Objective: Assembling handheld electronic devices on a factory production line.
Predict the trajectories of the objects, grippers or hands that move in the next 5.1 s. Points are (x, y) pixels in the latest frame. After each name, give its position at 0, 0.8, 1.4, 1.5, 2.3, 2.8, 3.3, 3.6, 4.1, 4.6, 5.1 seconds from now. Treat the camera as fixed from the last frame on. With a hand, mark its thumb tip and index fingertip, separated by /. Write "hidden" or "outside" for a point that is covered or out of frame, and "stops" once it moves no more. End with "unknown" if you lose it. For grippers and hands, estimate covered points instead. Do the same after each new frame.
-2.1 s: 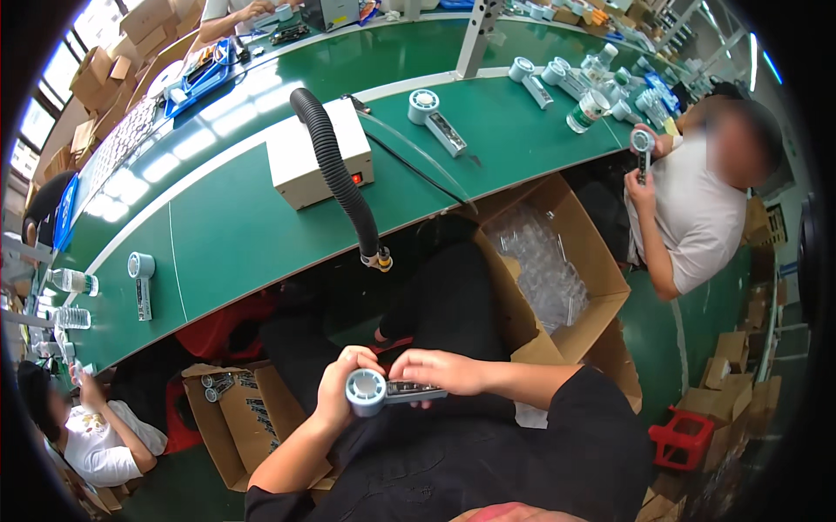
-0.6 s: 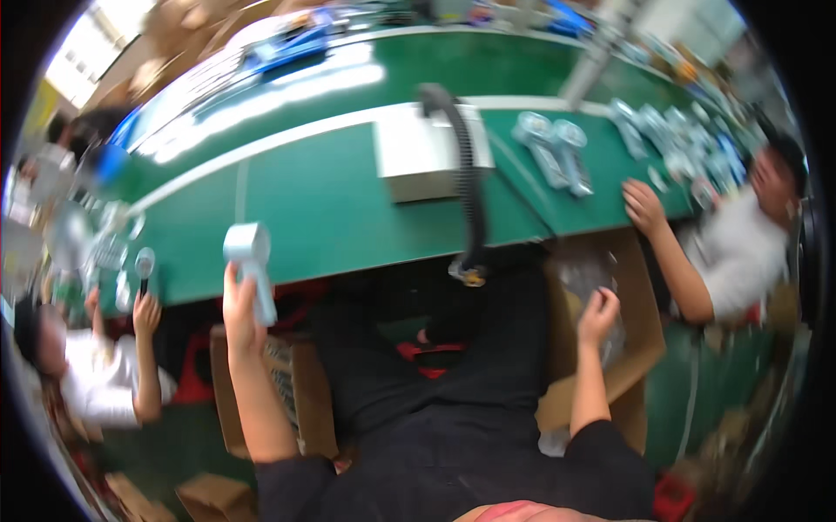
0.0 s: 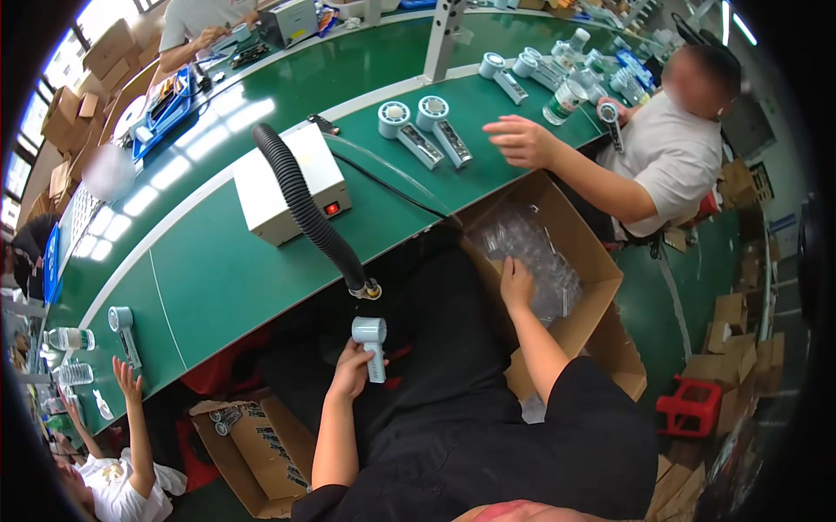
light blue handheld fan: (371, 345) (347, 342) (354, 341) (351, 343) (333, 349) (266, 467) (309, 496) (367, 467) (388, 358) (381, 311) (369, 325)
left hand: (373, 352)/(371, 333) (355, 331)/(354, 337) (365, 332)/(359, 334) (363, 333)/(356, 333) (355, 325)/(334, 317) (255, 420)/(279, 377) (318, 447)/(313, 400) (371, 415)/(346, 382) (380, 353)/(351, 333) (376, 327)/(341, 297) (331, 312)/(343, 297)
right hand: (510, 258)/(511, 266) (507, 258)/(508, 267) (510, 259)/(510, 268) (504, 255)/(506, 265) (512, 247)/(514, 251) (510, 246)/(514, 250) (504, 235)/(508, 235) (500, 237)/(499, 237) (497, 261)/(490, 266) (521, 262)/(521, 245) (526, 250)/(538, 240)

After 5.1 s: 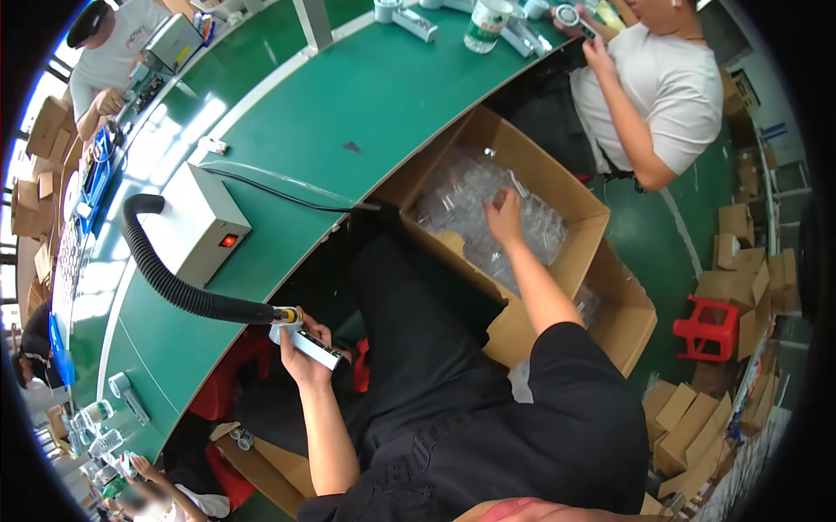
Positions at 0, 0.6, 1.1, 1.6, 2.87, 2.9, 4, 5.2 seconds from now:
light blue handheld fan: (306, 343) (307, 302) (324, 317) (314, 317) (279, 413) (279, 416) (308, 510) (332, 469)
clear plastic cover: (498, 200) (399, 261) (354, 276) hidden (320, 293) (317, 294) (308, 436) (343, 448)
left hand: (280, 328)/(290, 309) (278, 301)/(286, 288) (304, 296)/(316, 284) (283, 301)/(304, 286) (293, 399)/(258, 404) (295, 400)/(257, 409) (357, 510)/outside (289, 459)/(318, 441)
right hand: (488, 203)/(499, 188) (397, 247)/(391, 228) (352, 258)/(352, 269) (346, 277)/(333, 280) (312, 278)/(310, 285) (308, 282)/(307, 287) (295, 406)/(284, 410) (318, 413)/(318, 434)

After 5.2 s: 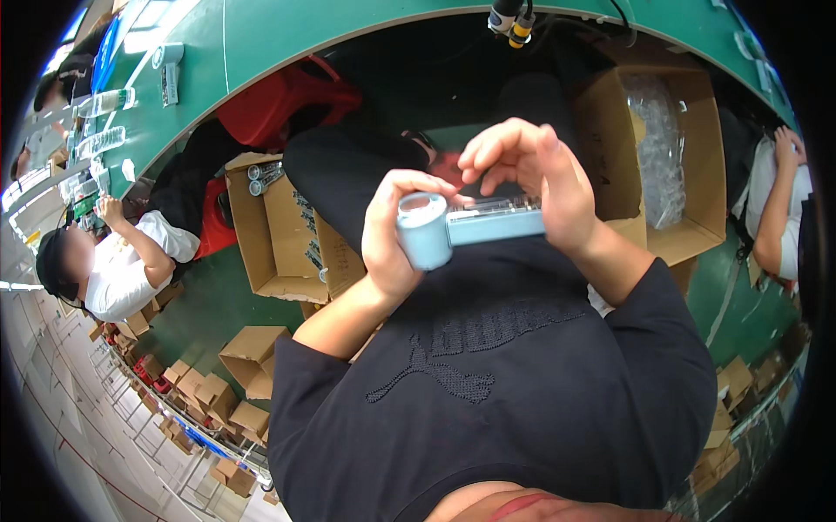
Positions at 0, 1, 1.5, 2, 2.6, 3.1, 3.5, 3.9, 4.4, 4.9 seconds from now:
light blue handheld fan: (457, 227) (499, 156) outside (686, 1) stops
light blue handheld fan: (169, 70) (169, 70) (152, 84) (406, 135) (480, 87) (487, 90) (483, 79) (496, 62) (431, 87) (404, 123)
clear plastic cover: hidden hidden hidden hidden hidden (663, 127) (608, 89) (546, 76) (489, 62) (474, 68)
left hand: (376, 187)/(434, 187) (425, 110)/(453, 104) (160, 93)/(148, 97) (414, 160)/(420, 112) (444, 67)/(482, 74) (483, 70)/(484, 54) (479, 47)/(480, 47) (448, 36)/(484, 32) (395, 69)/(433, 63) (373, 100)/(395, 99)
right hand: (547, 128)/(481, 166) (531, 169)/(512, 163) outside (712, 94)/(714, 98) (625, 133)/(632, 122) (679, 126)/(671, 116) (632, 83)/(619, 66) (548, 66)/(525, 58) (491, 50)/(479, 50) (479, 57)/(476, 45)

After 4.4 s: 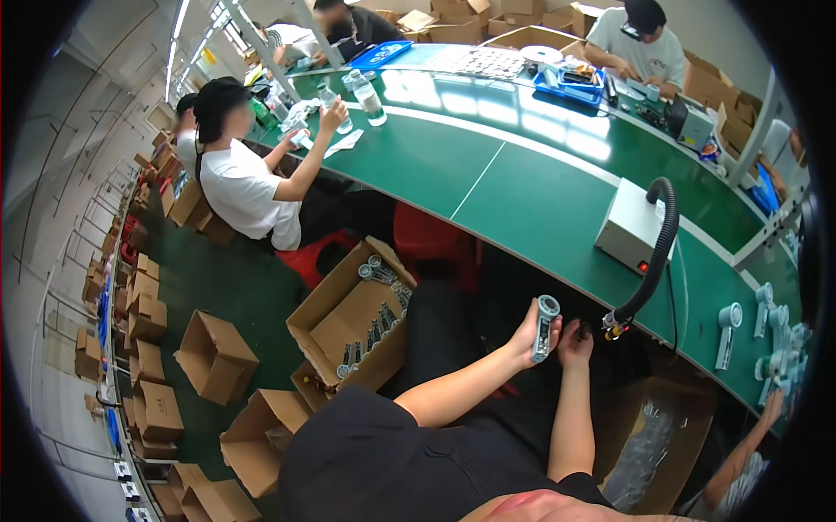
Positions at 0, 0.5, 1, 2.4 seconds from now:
light blue handheld fan: (545, 325) (518, 330) (507, 317) (522, 426)
clear plastic cover: (580, 331) (572, 331) (574, 342) (526, 441)
left hand: (535, 297)/(556, 311) (508, 304)/(518, 315) (496, 294)/(503, 297) (487, 389)/(508, 413)
right hand: (587, 325)/(580, 320) (580, 326)/(584, 317) (585, 337)/(586, 327) (534, 449)/(523, 432)

